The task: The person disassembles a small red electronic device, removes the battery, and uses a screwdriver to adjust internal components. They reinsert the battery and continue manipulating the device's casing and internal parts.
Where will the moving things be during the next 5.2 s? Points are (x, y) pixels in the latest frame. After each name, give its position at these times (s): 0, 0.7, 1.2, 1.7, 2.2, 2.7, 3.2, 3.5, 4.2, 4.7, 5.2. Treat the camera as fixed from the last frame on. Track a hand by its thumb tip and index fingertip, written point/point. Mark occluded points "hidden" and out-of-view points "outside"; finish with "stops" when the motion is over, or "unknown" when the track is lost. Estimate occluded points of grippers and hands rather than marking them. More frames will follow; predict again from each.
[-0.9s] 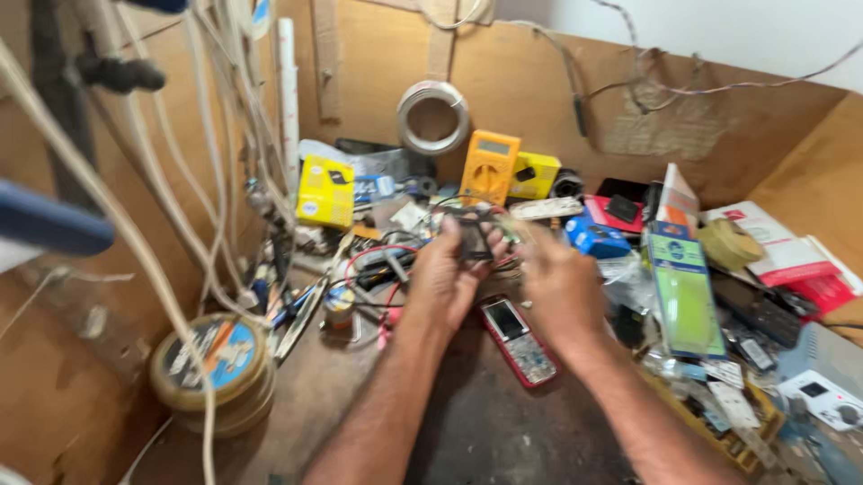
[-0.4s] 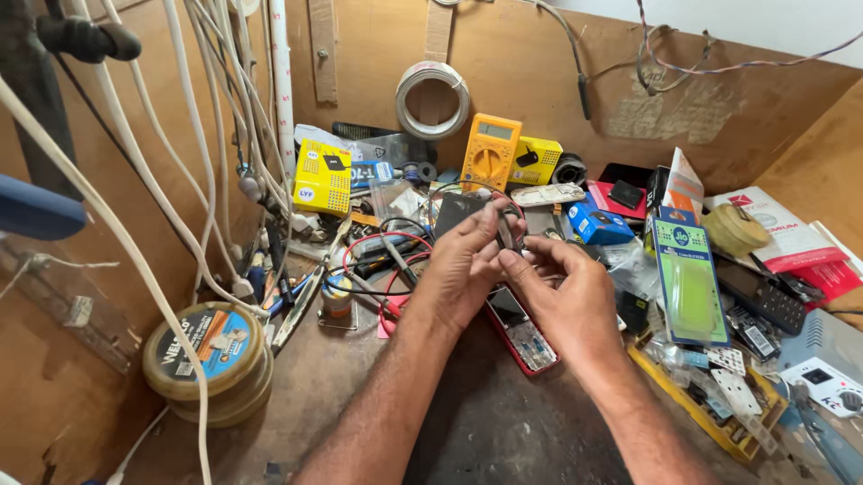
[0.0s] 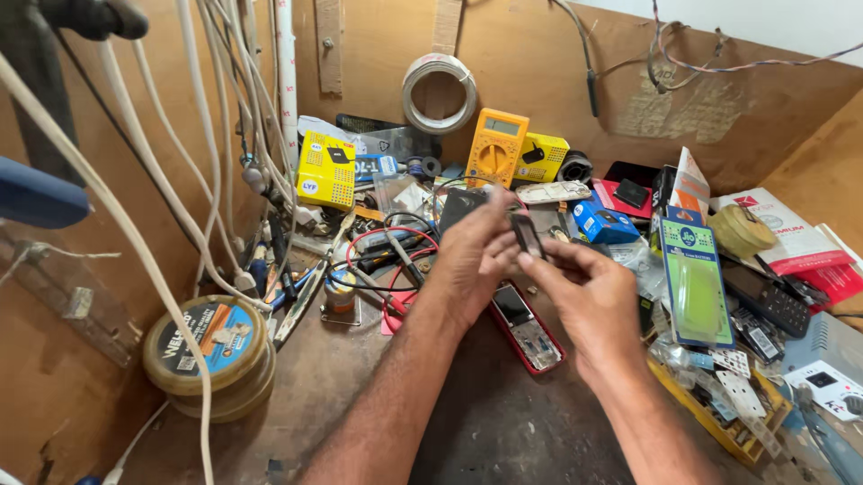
red mobile phone body: (526, 327) (525, 321) (523, 320) (524, 316) (542, 318) (541, 321) (543, 323) (540, 320) (545, 321) (541, 319) (533, 313)
black phone screen cover: (527, 236) (510, 299) (510, 300) (510, 298) (529, 298) (525, 301) (529, 304) (525, 289) (529, 293) (523, 290) (517, 288)
left hand: (491, 198)/(511, 198) (428, 187)/(454, 188) (434, 188)/(457, 190) (481, 210)/(489, 220) (522, 278)/(511, 277) (513, 280)/(508, 283) (523, 284)/(507, 279) (526, 282)/(523, 266) (535, 273)/(540, 266) (531, 261)/(536, 260) (525, 258)/(528, 258)
right hand: (528, 262)/(534, 246) (507, 326)/(537, 299) (500, 319)/(527, 292) (496, 317)/(531, 298) (515, 317)/(544, 298) (513, 322)/(545, 295) (511, 319)/(545, 294) (545, 302)/(540, 303) (552, 298)/(547, 297) (538, 295)/(539, 285) (537, 297)/(536, 295)

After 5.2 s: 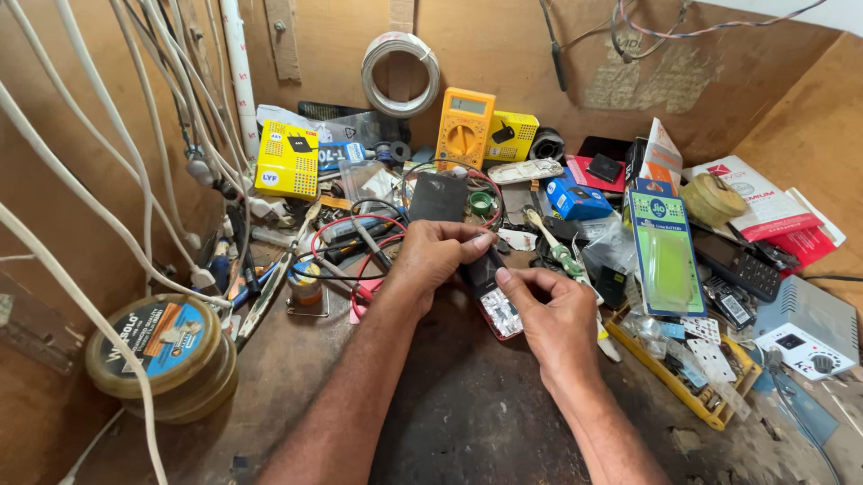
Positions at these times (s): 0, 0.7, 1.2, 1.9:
red mobile phone body: (494, 295) (485, 295) (474, 292) (486, 293)
black phone screen cover: (481, 271) (467, 279) stops
left hand: (488, 239)/(491, 240) (459, 248)/(446, 255) (454, 259)/(450, 264) (448, 251)/(448, 268)
right hand: (500, 278)/(500, 277) (479, 316)/(504, 267) (476, 303)/(482, 281) (484, 310)/(507, 283)

